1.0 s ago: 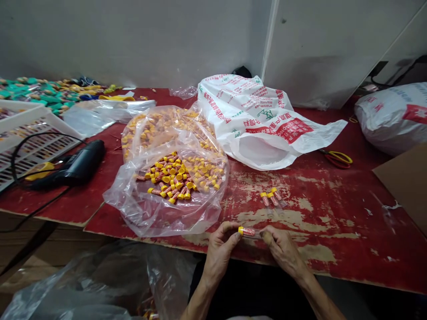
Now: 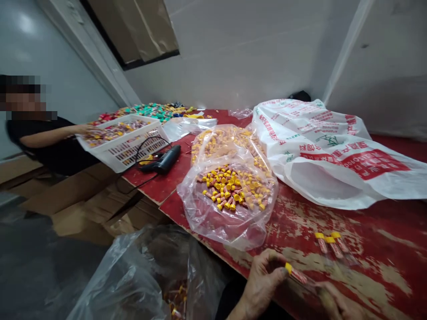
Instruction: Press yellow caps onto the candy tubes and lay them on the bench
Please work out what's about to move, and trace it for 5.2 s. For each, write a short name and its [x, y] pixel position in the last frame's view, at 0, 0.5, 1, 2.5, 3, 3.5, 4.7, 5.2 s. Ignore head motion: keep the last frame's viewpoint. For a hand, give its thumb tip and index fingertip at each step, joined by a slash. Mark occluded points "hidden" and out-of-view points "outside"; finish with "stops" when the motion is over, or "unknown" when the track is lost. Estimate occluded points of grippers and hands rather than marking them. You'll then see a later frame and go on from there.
clear candy tube with yellow cap: [298, 276] [290, 268] [294, 270] [299, 238] stops
left hand: [292, 272]/[290, 267] [286, 263]/[285, 259] [291, 260]/[290, 257] [235, 206]/[235, 206] [233, 206]/[235, 203] [232, 206]/[232, 203] [300, 273]/[296, 261] [296, 276]/[294, 269]

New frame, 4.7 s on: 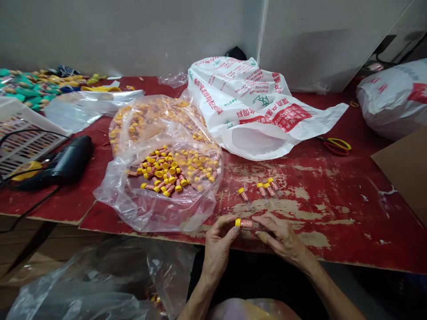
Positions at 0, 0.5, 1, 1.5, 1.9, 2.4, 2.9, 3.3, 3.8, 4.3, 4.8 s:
left hand: [238, 227]/[236, 218] [236, 230]/[236, 225] [235, 231]/[234, 225] [235, 231]/[234, 225] [234, 231]/[232, 225] [233, 230]/[232, 224] [234, 229]/[232, 223] [234, 230]/[233, 225] [233, 231]/[232, 227] [234, 228]/[233, 222] [240, 227]/[237, 221]
right hand: [260, 231]/[251, 219] [252, 228]/[250, 231] [251, 231]/[250, 227] [257, 227]/[255, 238] [255, 229]/[254, 230] [256, 230]/[255, 234] [257, 231]/[253, 230] [255, 234]/[252, 230] [257, 233]/[252, 235] [256, 233]/[252, 229] [265, 227]/[265, 239]

